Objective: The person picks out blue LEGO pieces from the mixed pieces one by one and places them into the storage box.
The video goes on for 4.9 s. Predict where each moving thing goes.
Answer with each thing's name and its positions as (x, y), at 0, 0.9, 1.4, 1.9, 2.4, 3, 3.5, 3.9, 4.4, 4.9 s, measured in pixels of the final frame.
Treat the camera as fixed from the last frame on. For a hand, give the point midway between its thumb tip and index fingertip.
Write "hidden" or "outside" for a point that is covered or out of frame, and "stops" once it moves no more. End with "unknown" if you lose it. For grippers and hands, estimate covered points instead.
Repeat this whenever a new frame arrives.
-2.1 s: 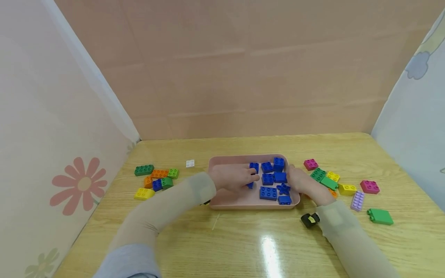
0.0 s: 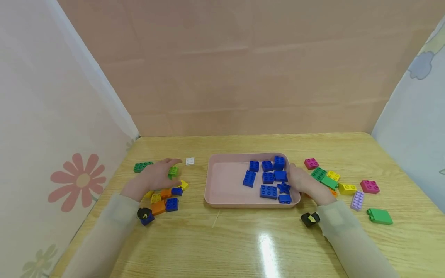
small narrow blue brick: (177, 191) (178, 191) (178, 191) (179, 182) (205, 165) (238, 176) (249, 191) (250, 197) stops
left hand: (183, 173) (177, 194) (177, 194) (179, 186) (206, 169) (240, 179) (254, 192) (256, 198) (252, 194) (213, 176)

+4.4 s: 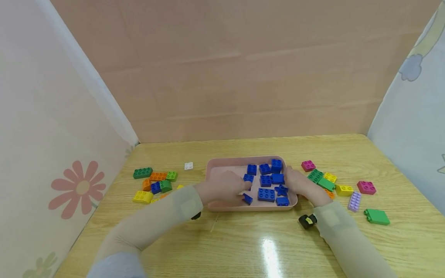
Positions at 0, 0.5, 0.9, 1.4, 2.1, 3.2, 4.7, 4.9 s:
blue square brick: (156, 188) (156, 188) (156, 188) (156, 188) (156, 186) (196, 163) (230, 169) (230, 169)
left hand: (250, 197) (211, 180) (161, 178) (157, 186) (158, 191) (199, 167) (234, 171) (235, 171)

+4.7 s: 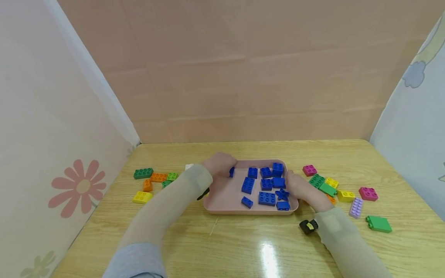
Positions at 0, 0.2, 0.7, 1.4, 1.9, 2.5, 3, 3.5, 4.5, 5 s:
blue square brick: (171, 211) (171, 211) (171, 211) (171, 211) (171, 211) (171, 211) (171, 210) (171, 211) (198, 181) (215, 178)
left hand: (235, 173) (236, 173) (236, 173) (221, 169) (192, 176) (176, 203) (171, 214) (170, 215) (199, 185) (221, 178)

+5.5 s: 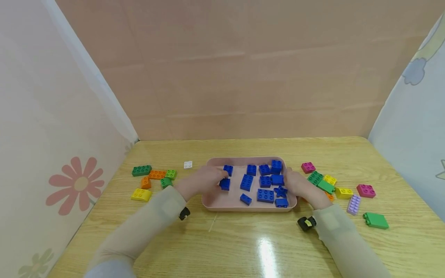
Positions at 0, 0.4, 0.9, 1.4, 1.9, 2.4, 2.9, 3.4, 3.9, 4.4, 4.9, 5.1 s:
left hand: (227, 187) (231, 190) (232, 190) (230, 188) (209, 182) (165, 181) (140, 193) (141, 214) (148, 222) (147, 224) (146, 223) (144, 221)

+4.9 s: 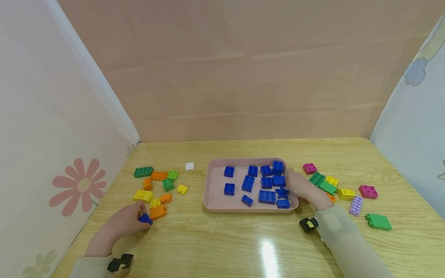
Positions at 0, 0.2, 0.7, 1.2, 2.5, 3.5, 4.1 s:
blue square brick: (145, 219) (143, 217) (153, 203) (171, 190) (217, 183) (218, 188) hidden
left hand: (148, 224) (146, 222) (157, 209) (174, 193) (223, 185) (222, 190) unknown

